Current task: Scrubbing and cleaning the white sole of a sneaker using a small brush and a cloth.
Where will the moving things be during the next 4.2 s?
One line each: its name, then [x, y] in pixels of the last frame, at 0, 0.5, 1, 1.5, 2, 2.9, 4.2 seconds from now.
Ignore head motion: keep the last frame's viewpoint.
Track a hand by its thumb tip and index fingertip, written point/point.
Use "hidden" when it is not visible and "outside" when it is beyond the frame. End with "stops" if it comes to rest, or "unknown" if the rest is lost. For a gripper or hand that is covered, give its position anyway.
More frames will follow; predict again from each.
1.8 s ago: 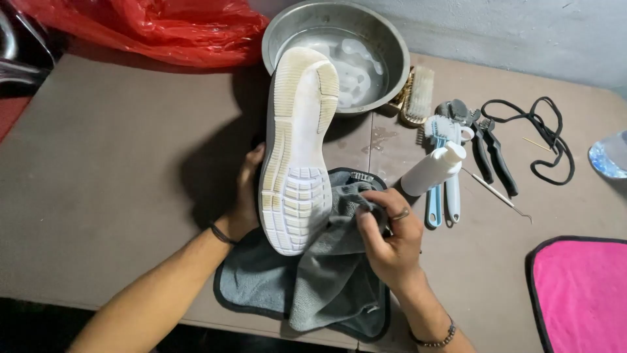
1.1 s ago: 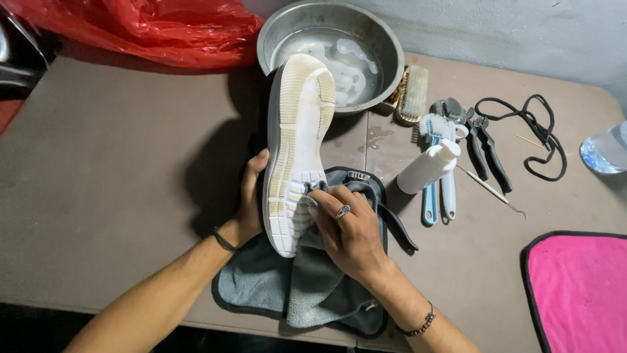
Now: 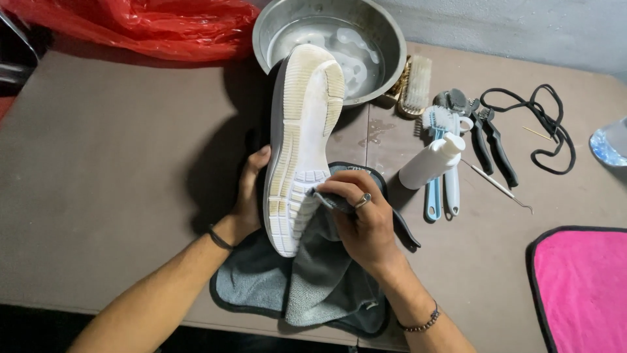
black sneaker with white sole: [300, 150] [306, 152] [300, 151] [297, 145] [292, 142] [287, 140] [295, 144]
left hand: [264, 143]/[285, 151] [281, 147]/[303, 156] [265, 145]/[288, 154] [263, 150]/[287, 149] [263, 151]/[289, 144] [249, 161]/[269, 153] [260, 153]/[283, 146]
right hand: [330, 195]/[320, 187] [321, 200]/[305, 197] [339, 201]/[325, 191] [321, 205]/[312, 194] [335, 199]/[322, 186] [328, 198]/[319, 189] [352, 202]/[331, 192]

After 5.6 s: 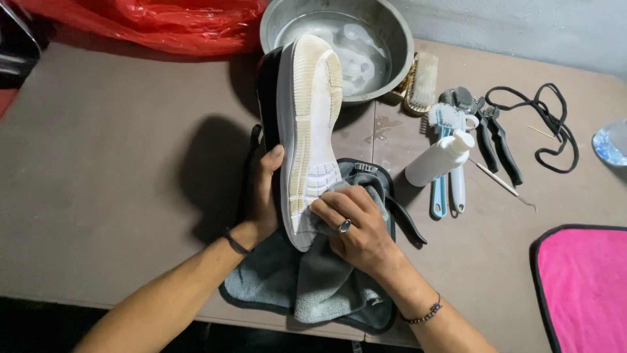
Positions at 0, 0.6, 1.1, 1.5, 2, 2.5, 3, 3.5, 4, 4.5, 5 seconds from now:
black sneaker with white sole: [305, 141] [303, 138] [304, 139] [297, 131] [303, 135] [296, 133] [296, 135] [287, 132] [297, 135] [289, 131] [276, 124]
light grey microfiber cloth: [333, 270] [337, 262] [333, 266] [332, 267] [336, 270] [333, 268] [331, 267] [339, 257] [338, 258] [334, 261] [336, 263]
left hand: [282, 138]/[307, 143] [270, 142]/[298, 137] [275, 138]/[303, 140] [268, 136]/[301, 132] [274, 144]/[299, 139] [271, 141]/[300, 129] [271, 138]/[305, 130] [247, 132]/[268, 135] [265, 138]/[290, 145] [262, 133]/[291, 141] [241, 128]/[266, 136]
right hand: [336, 217]/[308, 205] [357, 204]/[336, 189] [345, 212]/[321, 194] [338, 233]/[318, 222] [333, 216]/[310, 205] [330, 216]/[305, 205] [332, 218]/[308, 206] [370, 191]/[357, 182] [359, 185]/[352, 173] [334, 203]/[333, 192] [348, 194]/[335, 187]

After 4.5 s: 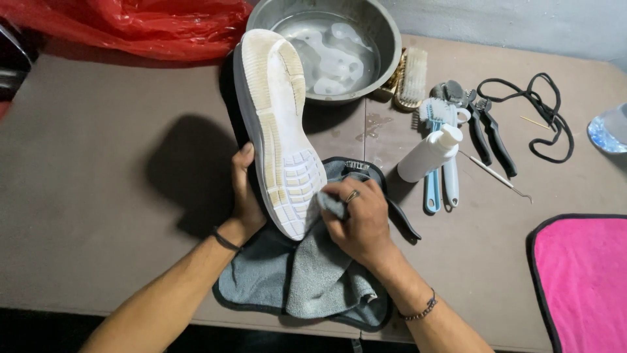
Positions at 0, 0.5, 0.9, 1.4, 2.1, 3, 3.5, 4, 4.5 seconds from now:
black sneaker with white sole: [276, 133] [264, 127] [270, 130] [270, 130] [267, 129] [271, 128] [268, 130] stops
left hand: [248, 137]/[279, 144] [229, 133]/[255, 139] [237, 132]/[272, 137] [243, 129]/[278, 127] [235, 131]/[266, 131] [241, 135]/[271, 141] [237, 131]/[267, 135] [239, 138]/[269, 137] [235, 135]/[264, 132]
right hand: [324, 203]/[323, 192] [338, 194]/[324, 188] [316, 208]/[294, 204] [333, 198]/[307, 194] [329, 186]/[327, 179] [316, 224]/[307, 216] [318, 228]/[307, 218] [306, 229]/[297, 218] [320, 212]/[308, 201]

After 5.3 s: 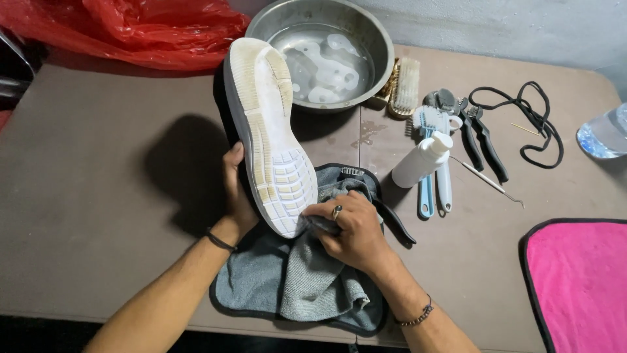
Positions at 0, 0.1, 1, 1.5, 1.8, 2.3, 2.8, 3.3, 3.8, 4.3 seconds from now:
black sneaker with white sole: [266, 136] [264, 136] [259, 138] [247, 135] [253, 135] [267, 135] [266, 136] [270, 137] [271, 137] [280, 141]
left hand: [235, 141]/[266, 142] [237, 140]/[267, 143] [224, 139]/[249, 139] [195, 128]/[219, 133] [215, 132]/[239, 136] [235, 149]/[254, 159] [235, 145]/[261, 157] [240, 145]/[266, 157] [241, 146]/[265, 156] [247, 141]/[272, 152]
right hand: [317, 224]/[303, 212] [323, 213]/[314, 203] [331, 189]/[331, 180] [330, 195]/[329, 185] [321, 200]/[318, 189] [303, 223]/[306, 211] [310, 219]/[310, 206] [305, 218]/[303, 206] [318, 207]/[318, 193] [318, 203]/[318, 192]

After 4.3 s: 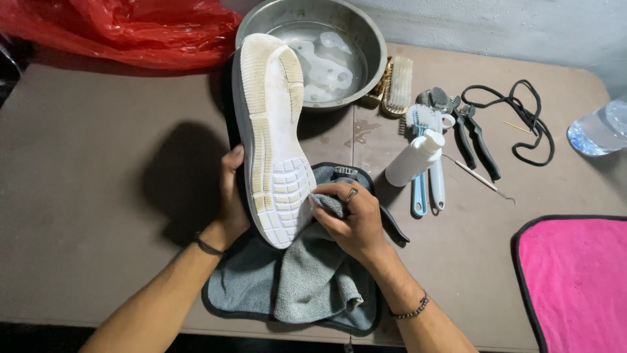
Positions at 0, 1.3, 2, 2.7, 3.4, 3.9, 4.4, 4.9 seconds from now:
black sneaker with white sole: [273, 140] [287, 149] [289, 153] [294, 156] [292, 156] [291, 157] stops
left hand: [240, 141]/[266, 151] [255, 150]/[286, 152] [255, 147]/[279, 160] [262, 156]/[287, 169] [264, 152]/[288, 164] [268, 155]/[289, 169] [266, 138]/[292, 164] [254, 148]/[270, 165]
right hand: [313, 202]/[312, 191] [301, 210]/[299, 200] [317, 204]/[309, 198] [311, 207]/[291, 207] [326, 212]/[303, 208] [323, 209]/[308, 209] [318, 212]/[303, 211] [332, 196]/[327, 194]

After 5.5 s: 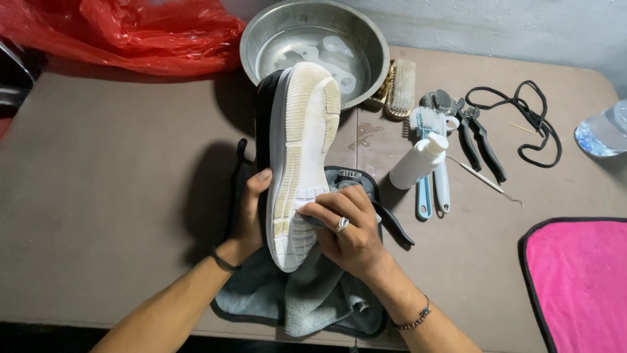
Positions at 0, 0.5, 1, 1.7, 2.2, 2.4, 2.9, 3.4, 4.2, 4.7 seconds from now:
black sneaker with white sole: [297, 164] [282, 160] [278, 154] [267, 143] [280, 154] [269, 148] [267, 152] [274, 153] [274, 146] [266, 144]
light grey microfiber cloth: [321, 283] [325, 267] [324, 266] [324, 256] [321, 256] [368, 262] [442, 294] [405, 290] stops
small black-handled brush: [382, 211] [382, 211] [382, 211] [382, 211] [382, 211] [382, 211] [382, 211] [368, 208] [330, 80] [336, 62]
left hand: [269, 163]/[294, 172] [239, 149]/[255, 161] [223, 143]/[248, 145] [226, 148]/[242, 149] [240, 160]/[249, 153] [229, 148]/[248, 151] [227, 150]/[241, 156] [238, 138]/[268, 143] [235, 148]/[255, 147] [234, 145]/[267, 144]
right hand: [326, 212]/[303, 209] [361, 186]/[360, 177] [356, 187]/[360, 180] [337, 233]/[326, 217] [353, 239]/[316, 224] [418, 260]/[410, 225] [519, 246]/[528, 232] [384, 225]/[379, 198] [338, 94]/[342, 88] [348, 74]/[352, 64]

